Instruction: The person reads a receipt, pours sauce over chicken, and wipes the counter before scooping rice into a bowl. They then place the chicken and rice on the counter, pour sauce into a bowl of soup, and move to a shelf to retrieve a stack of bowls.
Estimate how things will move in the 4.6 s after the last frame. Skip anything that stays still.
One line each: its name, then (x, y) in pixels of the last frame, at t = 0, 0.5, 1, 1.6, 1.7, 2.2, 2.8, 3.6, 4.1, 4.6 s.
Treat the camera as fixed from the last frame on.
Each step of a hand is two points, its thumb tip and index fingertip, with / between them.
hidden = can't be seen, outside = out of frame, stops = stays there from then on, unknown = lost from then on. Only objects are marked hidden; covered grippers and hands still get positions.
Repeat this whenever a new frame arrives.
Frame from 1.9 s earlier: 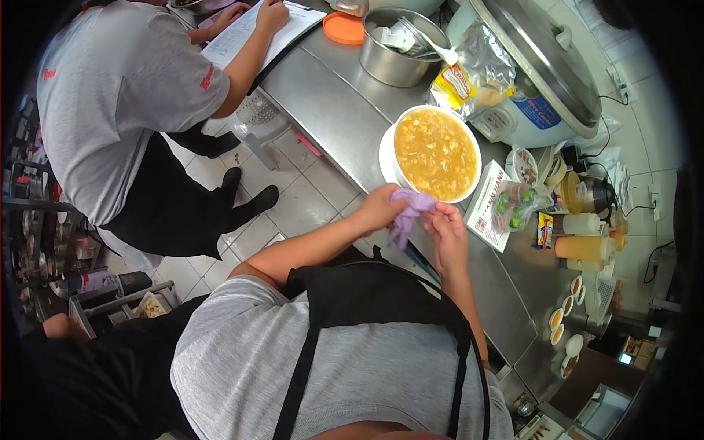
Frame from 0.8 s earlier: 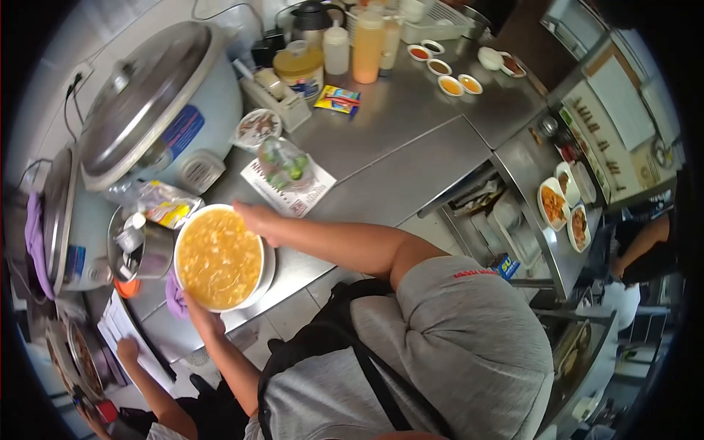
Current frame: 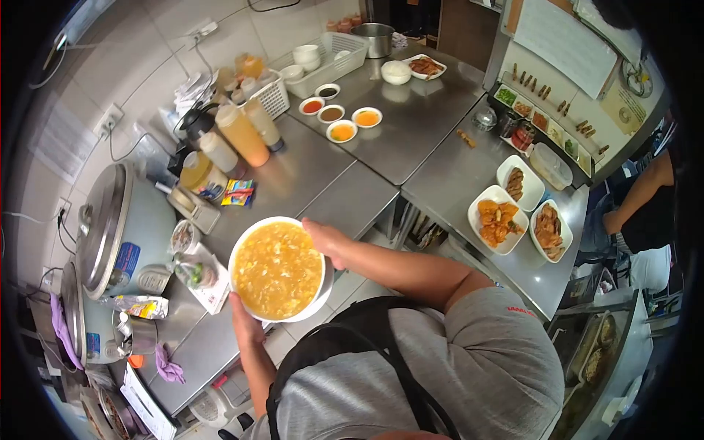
white bowl of soup with underplate: (277, 271) (388, 183) (419, 149) (423, 133) (423, 134) (422, 128) stops
wooden clothespin: (466, 139) (466, 139) (466, 139) (466, 139) (466, 139) (466, 139) (465, 136) (481, 87) (483, 66) (512, 96)
left hand: (229, 292)/(247, 281) (343, 187)/(351, 184) (385, 143)/(385, 145) (393, 124)/(388, 132) (392, 125)/(386, 135) (403, 142)/(404, 150) stops
right hand: (304, 220)/(295, 231) (424, 153)/(409, 162) (451, 135)/(438, 139) (454, 119)/(443, 125) (458, 119)/(455, 124) (479, 146)/(483, 144) (468, 138)/(473, 133) (489, 97)/(485, 96) (494, 75)/(490, 71) (522, 93)/(520, 92)

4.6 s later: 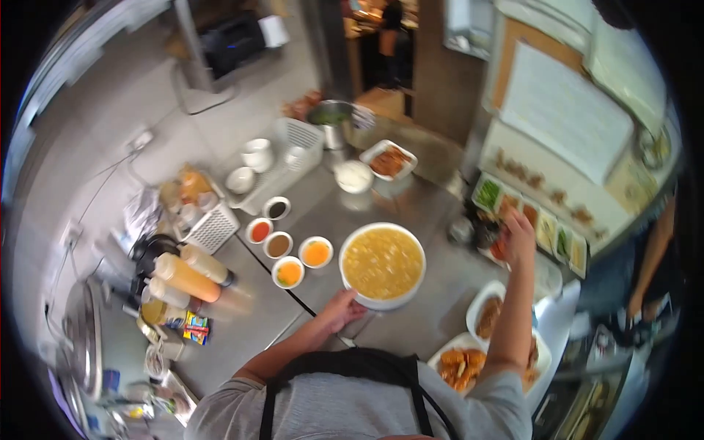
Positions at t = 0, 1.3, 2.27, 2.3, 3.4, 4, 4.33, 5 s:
white bowl of soup with underplate: (382, 264) (384, 265) (382, 240) (382, 238) (380, 216) stops
wooden clothespin: (600, 233) (589, 218) (432, 238) (433, 235) (425, 214) hidden hidden hidden
printed paper receipt: hidden hidden (148, 7) (148, 7) (120, 29) (147, 95) (122, 168) (164, 261)
left hand: (353, 288)/(357, 293) (351, 287)/(363, 294) (365, 266)/(372, 267) (365, 263)/(371, 265) (146, 21)/(140, 24) (115, 136)/(127, 112) (108, 243)/(113, 210) (154, 327)/(162, 299)
right hand: (508, 213)/(506, 208) (596, 216)/(597, 218) (432, 246)/(433, 254) (431, 248)/(432, 254) (421, 259)/(430, 252) (421, 260)/(424, 265) (349, 267)/(354, 271) (188, 288)/(190, 275)

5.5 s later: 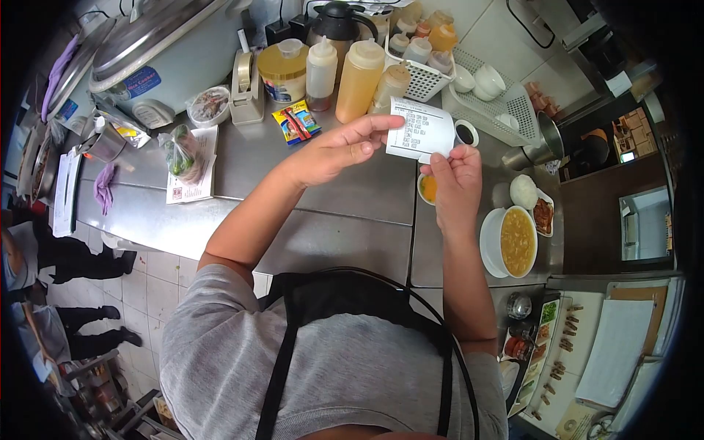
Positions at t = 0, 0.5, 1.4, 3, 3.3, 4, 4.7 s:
printed paper receipt: (420, 131) (366, 186) (372, 185) hidden hidden hidden hidden
left hand: (375, 145)/(402, 122) (355, 196)/(358, 172) (355, 201)/(359, 179) unknown
right hand: (435, 155)/(450, 152) (384, 204)/(388, 196) (436, 216)/(437, 212) unknown

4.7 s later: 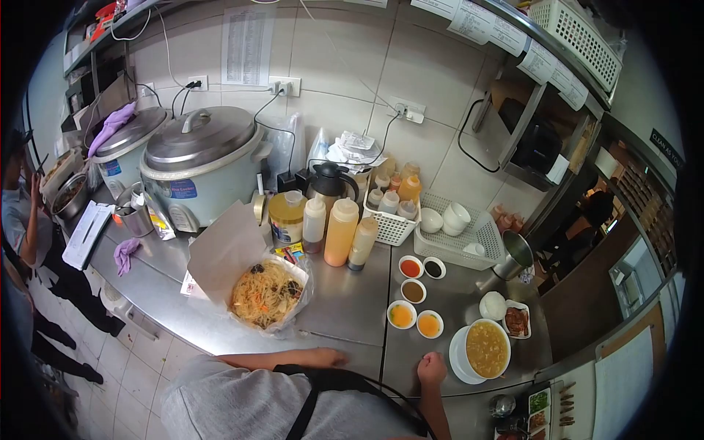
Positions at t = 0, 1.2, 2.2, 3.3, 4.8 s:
left hand: (343, 372)/(346, 362) (332, 368)/(339, 363) (73, 378)/(71, 372) unknown
right hand: (427, 359)/(427, 358) (429, 360)/(429, 359) (280, 377)/(282, 379) (56, 330)/(59, 331) unknown

